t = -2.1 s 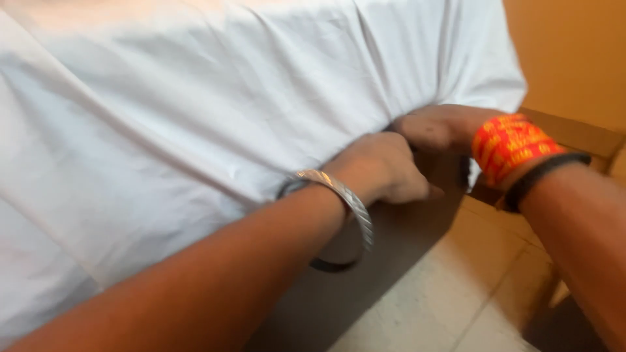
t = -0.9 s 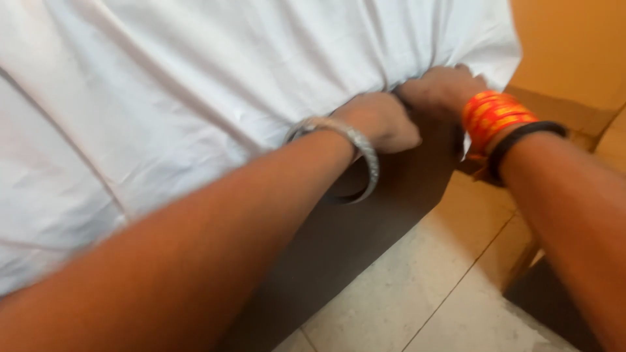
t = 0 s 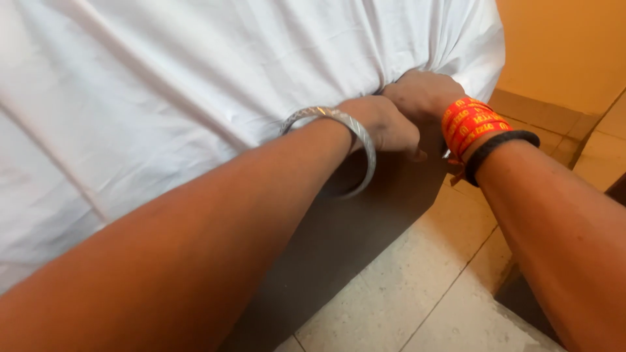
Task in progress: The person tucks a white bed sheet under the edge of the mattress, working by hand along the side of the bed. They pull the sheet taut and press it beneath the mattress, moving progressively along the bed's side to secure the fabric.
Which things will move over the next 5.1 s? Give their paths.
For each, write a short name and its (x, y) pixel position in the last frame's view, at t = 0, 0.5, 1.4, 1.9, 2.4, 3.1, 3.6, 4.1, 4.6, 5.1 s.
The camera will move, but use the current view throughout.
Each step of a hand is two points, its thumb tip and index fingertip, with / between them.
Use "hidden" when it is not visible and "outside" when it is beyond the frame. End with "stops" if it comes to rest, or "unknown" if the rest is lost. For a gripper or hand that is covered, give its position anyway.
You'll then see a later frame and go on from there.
white bed sheet: (196, 68) (213, 74) (216, 90) (209, 92) (214, 97) (204, 93) (194, 89) (220, 79) (203, 85) (134, 80)
left hand: (411, 151)/(396, 144) (430, 148)/(407, 139) (439, 163)/(413, 153) (421, 172)/(402, 147) (425, 176)/(403, 157) (423, 173)/(407, 161) (444, 192)/(403, 171) (428, 173)/(408, 145) (432, 161)/(419, 150) (429, 154)/(433, 108)
right hand: (392, 109)/(394, 109) (395, 121)/(393, 122) (423, 116)/(422, 113) (410, 128)/(411, 136) (422, 108)/(434, 91) (424, 141)/(418, 144) (395, 130)/(390, 146) (439, 120)/(430, 113) (419, 111)/(417, 93) (427, 141)/(425, 118)

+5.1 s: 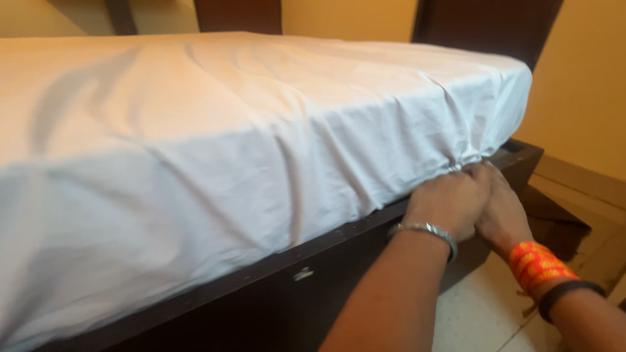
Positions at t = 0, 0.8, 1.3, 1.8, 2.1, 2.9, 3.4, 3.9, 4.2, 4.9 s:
white bed sheet: (245, 137) outside outside outside outside outside outside outside outside outside
left hand: (464, 206)/(468, 170) outside outside outside unknown
right hand: (465, 193)/(463, 174) outside outside/(14, 342) outside outside outside outside outside outside outside

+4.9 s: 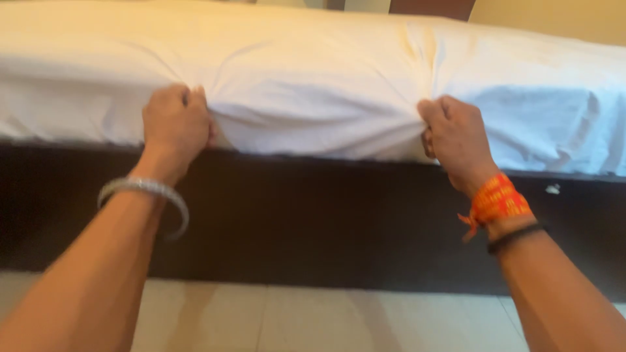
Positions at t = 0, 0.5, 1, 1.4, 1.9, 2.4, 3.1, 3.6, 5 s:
white bed sheet: (313, 83) (318, 93) (325, 93) (326, 95) (314, 87) (314, 94) (311, 97) (306, 104) (283, 98)
left hand: (199, 85)/(203, 115) (126, 89)/(158, 129) (135, 102)/(150, 118) (138, 123)/(134, 138) (141, 115)/(128, 125) (246, 146)/(247, 120) (245, 130)/(245, 128) (239, 157)/(244, 156) (317, 214)/(323, 189)
right hand: (422, 107)/(428, 130) (469, 115)/(464, 163) (475, 120)/(467, 155) (464, 135)/(469, 163) (442, 164)/(453, 184) (379, 153)/(386, 137) (382, 115)/(385, 118) (374, 148)/(377, 157) (328, 208)/(338, 173)

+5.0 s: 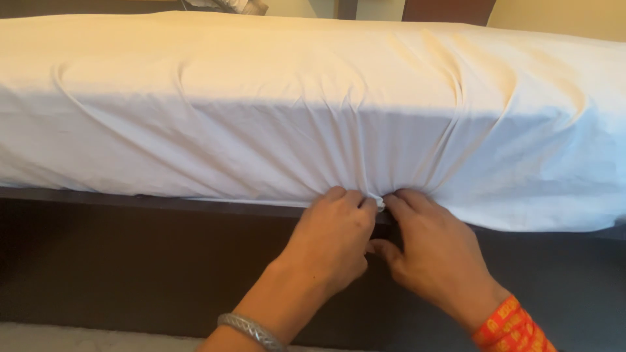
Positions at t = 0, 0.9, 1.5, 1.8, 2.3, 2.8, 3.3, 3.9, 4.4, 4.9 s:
white bed sheet: (318, 110) (317, 109) (314, 115) (326, 108) (337, 109) (339, 106) (334, 106) (278, 118) (249, 112) (255, 112)
left hand: (361, 251)/(367, 220) (391, 248)/(400, 216) (418, 246)/(395, 219) (443, 242)/(446, 212) (452, 238)/(438, 200) (462, 243)/(484, 206) (461, 251)/(464, 223) (268, 250)/(258, 194) (269, 253)/(262, 199) (213, 162)/(147, 173)
right hand: (375, 244)/(385, 200) (394, 251)/(410, 216) (433, 238)/(458, 203) (450, 239)/(449, 215) (442, 249)/(444, 212) (482, 235)/(499, 206) (469, 239)/(470, 216) (294, 252)/(297, 193) (290, 237)/(295, 197) (316, 174)/(346, 192)

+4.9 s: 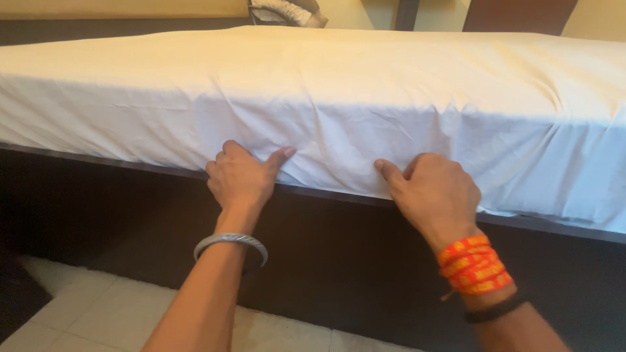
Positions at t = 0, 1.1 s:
left hand: (292, 152)/(239, 158) (259, 161)/(244, 168)

